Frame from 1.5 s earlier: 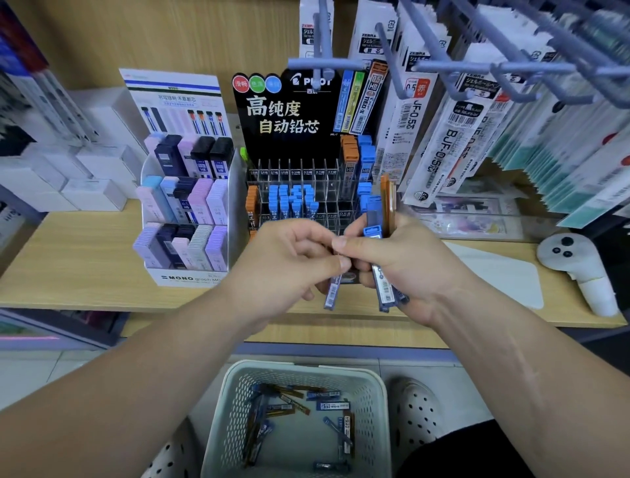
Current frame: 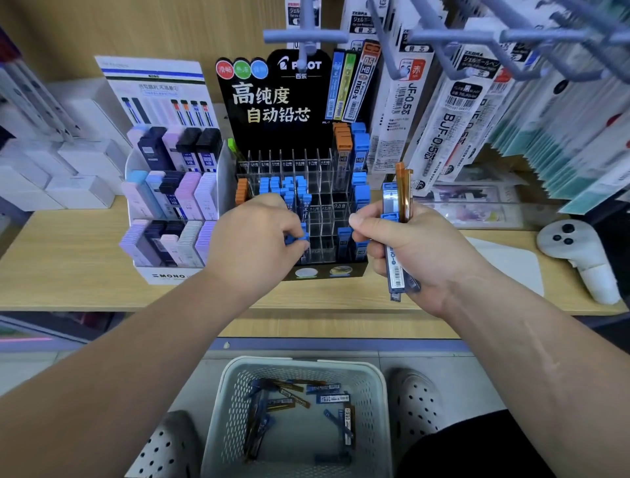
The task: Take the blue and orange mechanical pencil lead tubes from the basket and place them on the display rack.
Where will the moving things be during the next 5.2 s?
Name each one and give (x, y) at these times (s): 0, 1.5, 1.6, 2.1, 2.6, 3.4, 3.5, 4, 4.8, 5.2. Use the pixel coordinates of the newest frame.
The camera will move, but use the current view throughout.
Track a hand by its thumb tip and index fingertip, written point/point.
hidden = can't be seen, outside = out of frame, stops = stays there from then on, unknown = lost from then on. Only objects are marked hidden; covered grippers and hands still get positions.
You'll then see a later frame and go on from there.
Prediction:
handful of blue and orange lead tubes: (398, 237) (391, 235) (399, 232) (441, 233) (429, 241) (409, 242) (408, 240) (433, 235) (436, 237) (415, 248)
blue lead tube: hidden hidden hidden hidden hidden (351, 208) (353, 205) (342, 223) (345, 247) (347, 247)
left hand: (306, 242)/(297, 241) (338, 229)/(342, 195) (329, 216)/(337, 199) (343, 231)/(344, 226) (345, 234)/(339, 232) (333, 189)/(331, 176) (337, 189)/(337, 172) (337, 191)/(335, 190) (340, 244)/(338, 243) (353, 204)/(360, 204)
right hand: (348, 222)/(359, 220) (344, 227)/(351, 224) (352, 221)/(360, 218) (419, 177)/(407, 211) (385, 244)/(380, 231) (367, 222)/(361, 224) (370, 221)/(362, 225) (397, 210)/(380, 218) (400, 227)/(381, 220) (381, 249)/(354, 237)

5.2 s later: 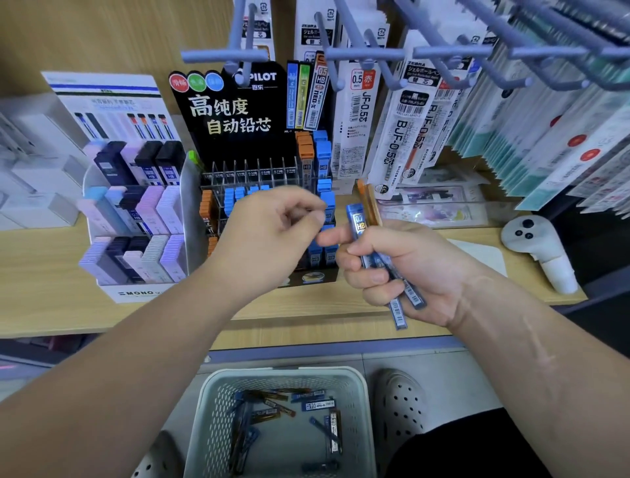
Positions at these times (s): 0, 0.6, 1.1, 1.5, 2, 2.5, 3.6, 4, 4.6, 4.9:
handful of blue and orange lead tubes: (377, 251) (374, 266) (402, 241) (404, 242) (406, 244) (399, 246) (292, 256) (306, 250) (318, 247) (315, 250)
blue lead tube: hidden (321, 224) (303, 208) (308, 213) (315, 220) hidden hidden hidden hidden hidden
orange lead tube: hidden hidden (379, 195) (380, 194) (377, 197) (369, 201) (210, 205) (193, 243) (204, 259) (205, 260)
orange lead tube: hidden hidden hidden hidden hidden hidden (272, 200) (291, 196) (306, 194) (303, 198)
left hand: (316, 211)/(324, 211) (295, 197)/(303, 194) (297, 176)/(301, 175) (307, 193)/(313, 190) (316, 209)/(317, 209) (309, 189)/(313, 199) (187, 187)/(196, 181) (191, 214)/(181, 219) (210, 246)/(201, 251) (210, 242)/(203, 247)
right hand: (345, 255)/(318, 244) (330, 242)/(311, 244) (368, 211)/(349, 216) (370, 213)/(351, 217) (370, 215)/(349, 222) (362, 219)/(341, 227) (232, 232)/(233, 242) (255, 220)/(251, 241) (273, 211)/(267, 236) (269, 215)/(264, 240)

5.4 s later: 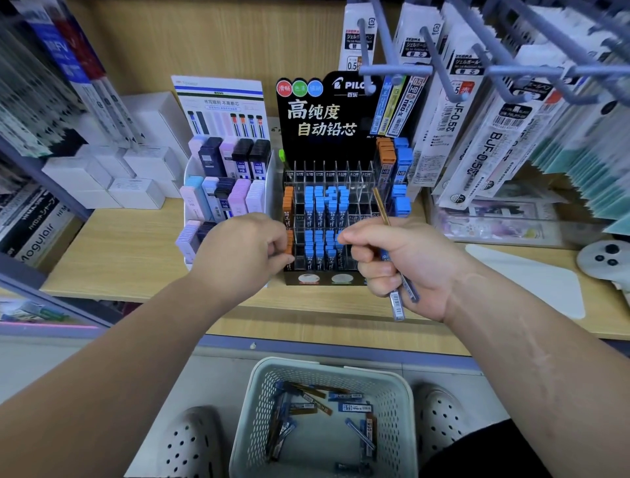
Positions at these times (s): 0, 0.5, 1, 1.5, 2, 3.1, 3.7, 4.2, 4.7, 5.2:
handful of blue and orange lead tubes: (391, 256) (380, 296) (402, 284) (400, 277) (412, 277) (424, 279) (419, 256) (413, 240) hidden hidden
orange lead tube: (381, 207) (352, 233) (328, 229) (338, 245) (288, 174) (297, 186) hidden hidden hidden hidden
blue lead tube: hidden hidden hidden hidden hidden hidden (411, 277) (397, 247) (372, 207) (365, 216)
blue lead tube: hidden hidden hidden hidden hidden hidden hidden hidden (438, 235) (428, 209)
left hand: (290, 259)/(278, 255) (333, 210)/(340, 204) (305, 219)/(304, 206) (338, 268)/(357, 214) (287, 158)/(285, 139) (298, 172)/(300, 166) (299, 182)/(301, 171) (399, 257)/(391, 265) (365, 239)/(362, 238) (357, 231)/(352, 224)
right hand: (342, 239)/(342, 241) (321, 284)/(318, 276) (344, 233)/(346, 236) (348, 225)/(352, 224) (361, 222)/(363, 226) (382, 218)/(373, 232) (436, 166)/(381, 203) (403, 178)/(405, 176) (445, 182)/(419, 172) (378, 190)/(376, 190)

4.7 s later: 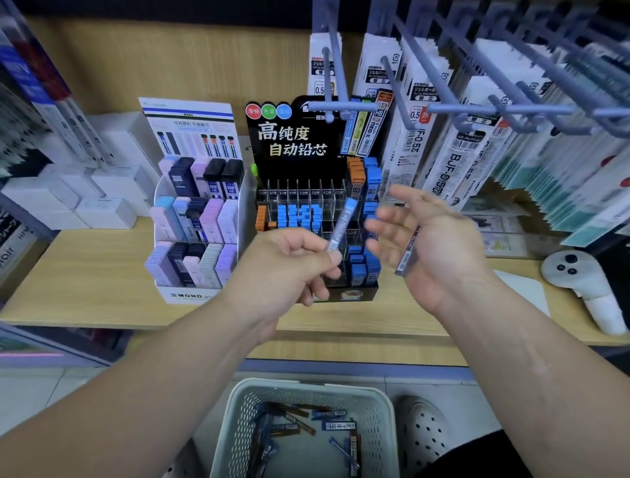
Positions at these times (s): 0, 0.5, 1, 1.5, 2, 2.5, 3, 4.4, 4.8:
blue lead tube: (342, 226) (336, 235) (339, 206) (336, 206) (322, 256) (316, 275) hidden hidden hidden
blue lead tube: (408, 251) (396, 228) hidden hidden hidden hidden (355, 236) (318, 265) (319, 266)
left hand: (337, 258)/(333, 257) (328, 250)/(323, 243) (270, 253)/(272, 222) (270, 247)/(267, 206) (268, 240)/(268, 192) (254, 240)/(265, 198) (337, 258)/(345, 274) (266, 250)/(269, 204) (248, 247)/(261, 198)
right hand: (411, 200)/(387, 191) (348, 209)/(346, 210) (341, 190)/(352, 187) (335, 195)/(343, 192) (321, 246)/(330, 242) (312, 271)/(319, 272) (350, 183)/(317, 173) (325, 273)/(326, 273) (340, 288)/(347, 293)

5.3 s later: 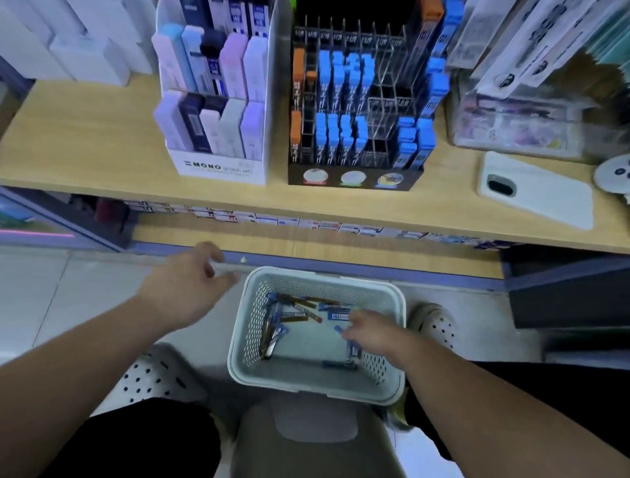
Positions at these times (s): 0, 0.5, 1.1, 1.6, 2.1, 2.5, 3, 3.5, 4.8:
pale green plastic basket: (317, 335) (320, 332) (321, 335) (322, 330) (320, 330) (320, 331) (321, 335) (324, 332) (335, 327)
bunch of mostly blue lead tubes: (273, 327) (273, 327) (273, 327) (273, 327) (273, 327) (273, 327) (273, 327) (284, 326) (288, 327)
left hand: (238, 271)/(224, 263) (244, 308)/(251, 305) (245, 309)/(254, 306) (245, 307)/(252, 311) (245, 306)/(252, 311) (245, 306)/(252, 311) (245, 306)/(253, 309) (247, 308)/(254, 310) (250, 311)/(254, 314)
right hand: (340, 331)/(346, 324) (339, 345)/(359, 329) (351, 335)/(350, 328) (340, 333)/(343, 339) (334, 342)/(332, 345) (349, 328)/(335, 327) (345, 329)/(325, 327) (316, 323)/(311, 333) (290, 306)/(318, 320)

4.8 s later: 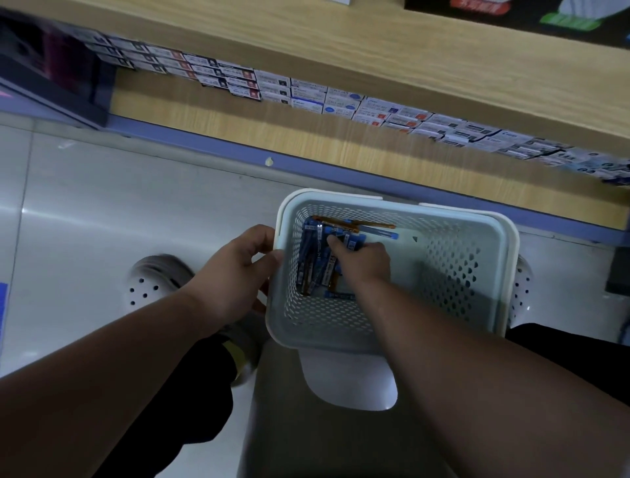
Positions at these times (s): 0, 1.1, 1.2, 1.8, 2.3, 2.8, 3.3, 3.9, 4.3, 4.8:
bunch of mostly blue lead tubes: (323, 258) (313, 247) (312, 247) (310, 247) (311, 247) (308, 249) (306, 249) (303, 251) (305, 259) (305, 259)
right hand: (328, 234)/(358, 251) (302, 238)/(338, 246) (304, 238)/(340, 244) (305, 240)/(331, 244) (305, 236)/(326, 243) (303, 239)/(304, 245) (298, 233)/(300, 239) (301, 238)/(294, 238) (299, 244)/(292, 245) (288, 240)/(281, 238)

